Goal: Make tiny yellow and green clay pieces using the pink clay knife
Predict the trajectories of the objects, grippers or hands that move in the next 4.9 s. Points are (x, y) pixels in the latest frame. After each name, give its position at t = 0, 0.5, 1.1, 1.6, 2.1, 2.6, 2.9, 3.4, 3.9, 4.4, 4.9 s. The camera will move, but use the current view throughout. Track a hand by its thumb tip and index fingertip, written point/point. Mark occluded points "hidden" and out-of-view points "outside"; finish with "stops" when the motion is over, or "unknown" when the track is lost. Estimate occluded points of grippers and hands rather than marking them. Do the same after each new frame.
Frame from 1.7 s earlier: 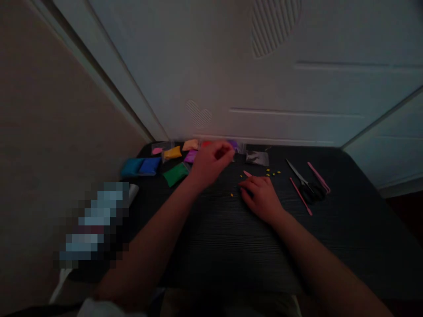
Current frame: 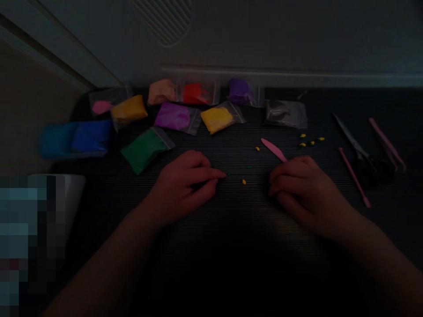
tiny dark clay piece: (269, 194) (266, 184) (264, 183) (263, 182) (262, 180) (260, 180) (259, 180) hidden hidden hidden (292, 181)
left hand: (215, 183)/(225, 176) (217, 185)/(228, 175) (221, 189)/(229, 176) (222, 190)/(229, 178) (222, 177)/(229, 170) (225, 177)/(231, 171) (226, 177)/(229, 171) (217, 165)/(218, 154) (213, 164)/(216, 152) (214, 165)/(217, 153) (267, 193)/(271, 189)
right hand: (277, 191)/(269, 195) (277, 187)/(267, 185) (276, 187)/(267, 185) (277, 188)/(267, 184) (276, 187)/(264, 182) (276, 187)/(263, 182) (277, 187)/(262, 182) (237, 313)/outside (247, 285)/(236, 290) outside (308, 184)/(295, 180)

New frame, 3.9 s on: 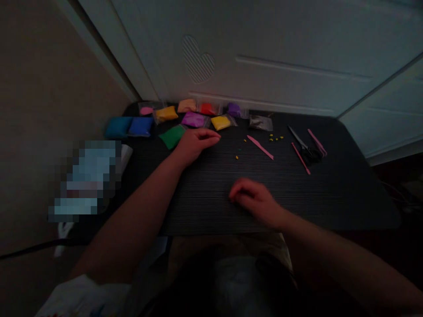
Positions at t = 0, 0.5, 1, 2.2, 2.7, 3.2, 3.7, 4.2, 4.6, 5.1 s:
tiny dark clay piece: hidden hidden (261, 152) (250, 161) (249, 161) stops
left hand: (219, 139)/(219, 136) (220, 138)/(220, 136) (248, 160)/(251, 160) (211, 129)/(214, 131) (210, 122)/(212, 124) (205, 117)/(207, 121) (207, 118)/(209, 121) stops
right hand: (237, 198)/(231, 200) (242, 195)/(232, 195) (269, 153)/(263, 151) (255, 169)/(250, 162) (253, 169)/(250, 163) (251, 166)/(251, 163) (250, 165)/(250, 163) (250, 165)/(249, 163) (255, 168)/(249, 162) (254, 169)/(247, 162)

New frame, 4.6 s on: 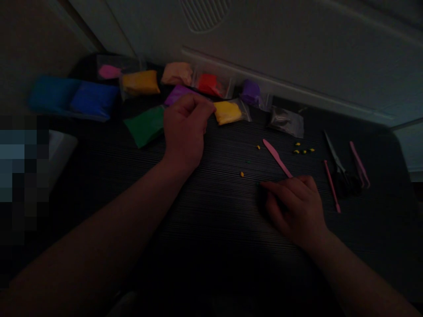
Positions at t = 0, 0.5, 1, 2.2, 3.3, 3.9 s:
right hand: (268, 197)/(261, 186) (266, 198)/(258, 186) (264, 201)/(255, 189) (263, 198)/(256, 184) (264, 194)/(259, 180) (259, 187)/(257, 183)

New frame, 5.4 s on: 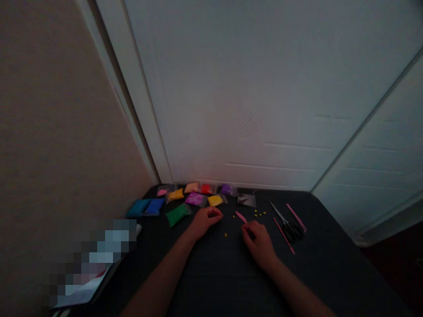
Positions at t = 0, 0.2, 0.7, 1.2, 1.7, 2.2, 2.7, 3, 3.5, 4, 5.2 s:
left hand: (222, 216)/(222, 216) (221, 213)/(222, 208) (214, 204)/(216, 204) (216, 205)/(216, 204) (217, 208)/(215, 209) (219, 208)/(218, 209) (217, 210)/(217, 208) (217, 208)/(218, 206) (218, 211)/(217, 208) (216, 209)/(217, 211) (222, 213)/(223, 213)
right hand: (245, 230)/(241, 229) (240, 221)/(236, 222) stops

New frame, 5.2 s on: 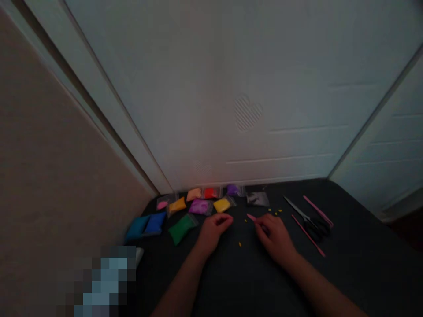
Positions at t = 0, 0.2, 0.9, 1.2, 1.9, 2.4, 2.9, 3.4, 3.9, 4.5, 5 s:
left hand: (233, 222)/(234, 221) (238, 228)/(240, 227) (240, 232)/(241, 231) (240, 232)/(241, 230) (238, 231)/(240, 231) (240, 232)/(240, 232) (240, 232)/(240, 232) (240, 233)/(240, 231) (239, 233)/(240, 232) (240, 232)/(241, 230) (241, 230)/(239, 228)
right hand: (260, 228)/(255, 227) (258, 231)/(254, 230) (262, 255)/(253, 249) (261, 257)/(253, 251) (259, 262)/(251, 256) (260, 259)/(251, 252) (260, 261)/(251, 256) (260, 254)/(253, 249) (263, 240)/(258, 238) (265, 237)/(259, 235) (266, 234)/(261, 232)

